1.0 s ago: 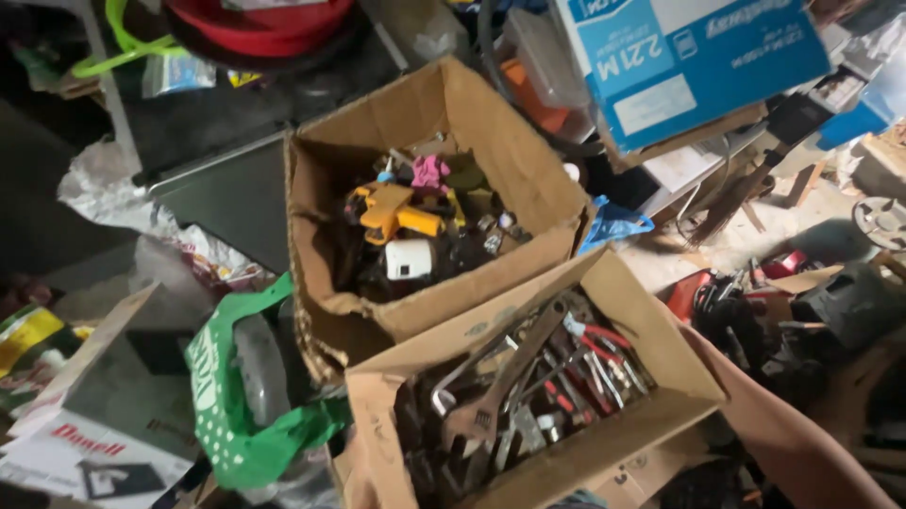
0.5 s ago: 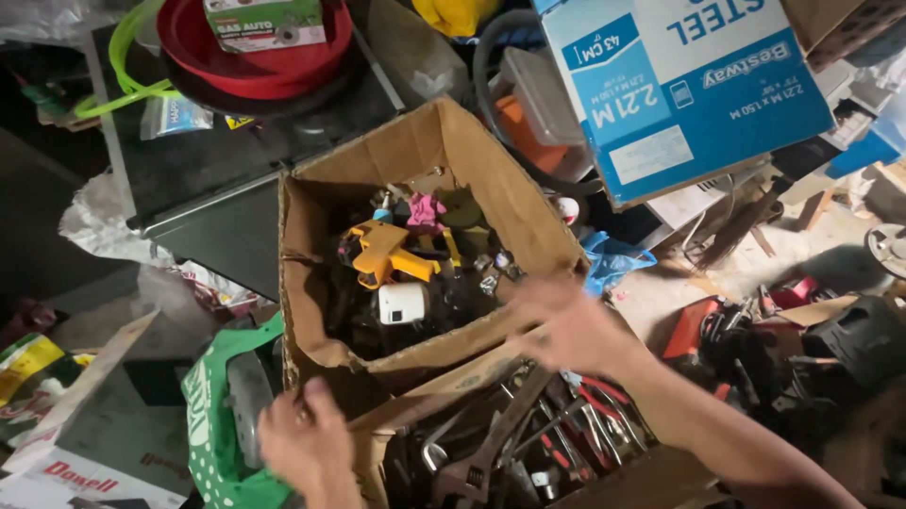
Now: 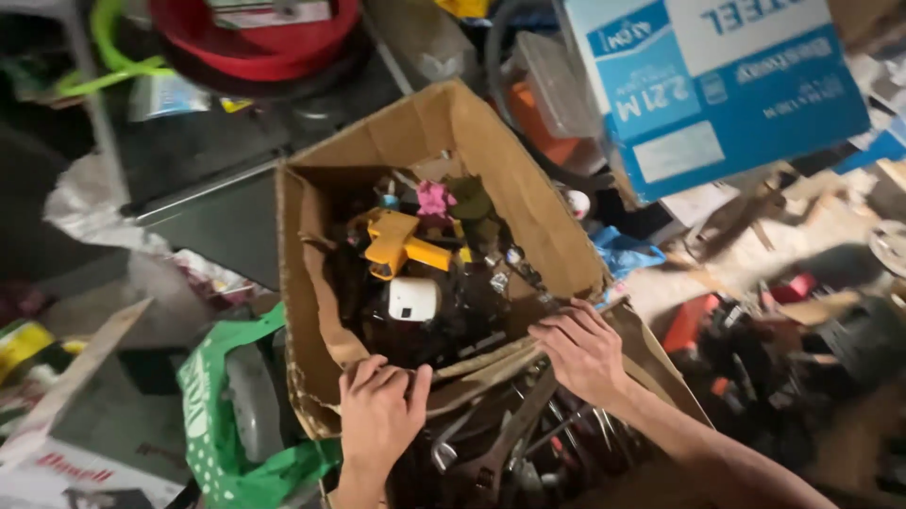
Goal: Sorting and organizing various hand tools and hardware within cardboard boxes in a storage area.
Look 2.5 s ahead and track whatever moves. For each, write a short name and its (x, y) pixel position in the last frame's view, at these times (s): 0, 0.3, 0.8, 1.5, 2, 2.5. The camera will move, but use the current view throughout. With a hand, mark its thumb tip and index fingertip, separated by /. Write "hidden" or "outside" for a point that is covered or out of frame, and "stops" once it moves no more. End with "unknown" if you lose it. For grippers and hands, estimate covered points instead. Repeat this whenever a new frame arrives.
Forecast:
worn cardboard box of mixed hardware: (432, 247) (441, 263) stops
metal shears with yellowish handle: hidden hidden hidden (328, 231) (410, 254) (519, 310)
left hand: (429, 372)/(412, 386) (427, 366)/(409, 382) (367, 291)/(365, 285) (360, 258)/(343, 263) (403, 342)/(396, 336) (478, 392)/(418, 357)
right hand: (544, 344)/(539, 331) (541, 351)/(533, 334) (466, 300)/(482, 286) (467, 295)/(484, 286) (466, 283)/(424, 259) (516, 353)/(483, 307)

